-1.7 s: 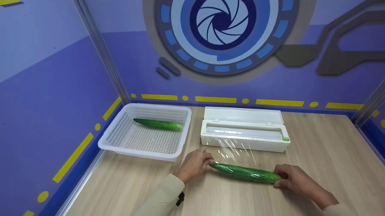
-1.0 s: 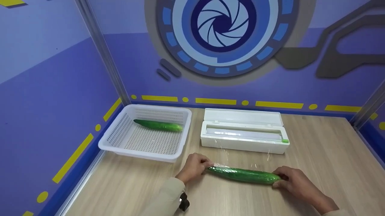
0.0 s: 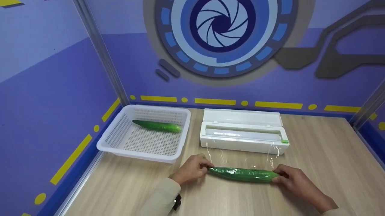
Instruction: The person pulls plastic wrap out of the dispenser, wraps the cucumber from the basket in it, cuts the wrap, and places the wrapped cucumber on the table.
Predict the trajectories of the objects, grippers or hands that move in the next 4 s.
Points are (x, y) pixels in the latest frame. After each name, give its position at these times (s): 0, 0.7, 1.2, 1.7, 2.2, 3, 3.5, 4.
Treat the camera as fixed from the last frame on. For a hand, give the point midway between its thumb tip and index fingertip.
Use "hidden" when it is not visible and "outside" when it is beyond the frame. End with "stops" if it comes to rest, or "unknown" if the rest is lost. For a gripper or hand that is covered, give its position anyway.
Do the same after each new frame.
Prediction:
green cucumber: (243, 175) (242, 173) (243, 170) (240, 167) (241, 168) (241, 165) stops
right hand: (272, 178) (271, 178) (271, 174) (270, 171) (272, 174) (272, 169) stops

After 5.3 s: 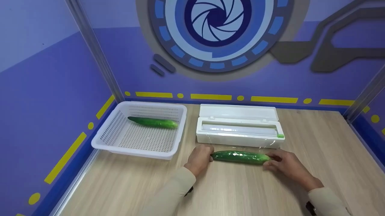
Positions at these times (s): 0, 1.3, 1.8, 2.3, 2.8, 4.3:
clear plastic wrap sheet: (241, 149) (241, 149) (242, 149) (244, 148) (245, 148) (258, 146)
left hand: (214, 160) (212, 158) (212, 158) (215, 158) (216, 158) (228, 148)
right hand: (265, 160) (278, 135) stops

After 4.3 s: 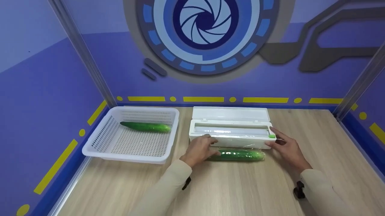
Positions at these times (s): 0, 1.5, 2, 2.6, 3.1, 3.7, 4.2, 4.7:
green cutter slider: (273, 136) (273, 136) (273, 136) (272, 136) (273, 137) (270, 136) (267, 136) (263, 136)
left hand: (221, 150) (261, 132) (268, 134) (271, 136) (271, 137) (269, 137) (266, 138) (263, 137)

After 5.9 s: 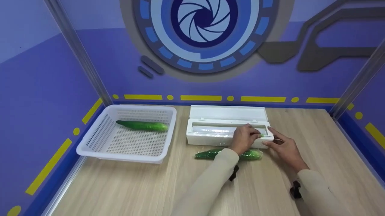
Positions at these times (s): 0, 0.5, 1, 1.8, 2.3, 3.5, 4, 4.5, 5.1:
green cutter slider: (262, 136) (259, 136) (255, 135) (248, 135) (239, 135) (234, 134) (231, 134) stops
left hand: (262, 137) (261, 136) (256, 136) (249, 136) (241, 136) (235, 135) (233, 135) stops

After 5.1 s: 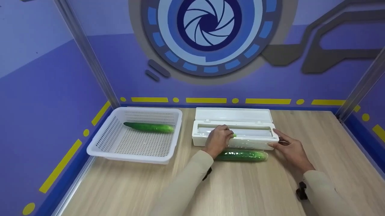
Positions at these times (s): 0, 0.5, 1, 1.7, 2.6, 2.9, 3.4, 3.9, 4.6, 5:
green cutter slider: (234, 136) (222, 135) (220, 135) (212, 134) (210, 134) (203, 134) (200, 134) (200, 135) hidden hidden
left hand: (235, 137) (224, 136) (221, 136) (214, 136) (211, 136) (205, 136) (201, 136) (199, 137) (201, 136) (204, 138)

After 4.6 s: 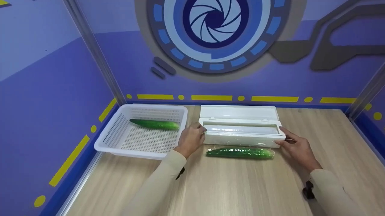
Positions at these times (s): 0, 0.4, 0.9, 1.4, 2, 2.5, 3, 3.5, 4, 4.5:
green cucumber: (239, 153) (239, 153) (239, 153) (240, 154) (241, 161) stops
clear plastic wrap sheet: (240, 146) (241, 145) (241, 144) (240, 145) (242, 153) (245, 161) (245, 166) (243, 165) stops
left hand: (206, 134) (210, 135) (208, 138) (209, 141) (210, 148) (215, 160) stops
right hand: (280, 136) (280, 135) (280, 141) (275, 144) (276, 147) (282, 154) (275, 159) (271, 163) stops

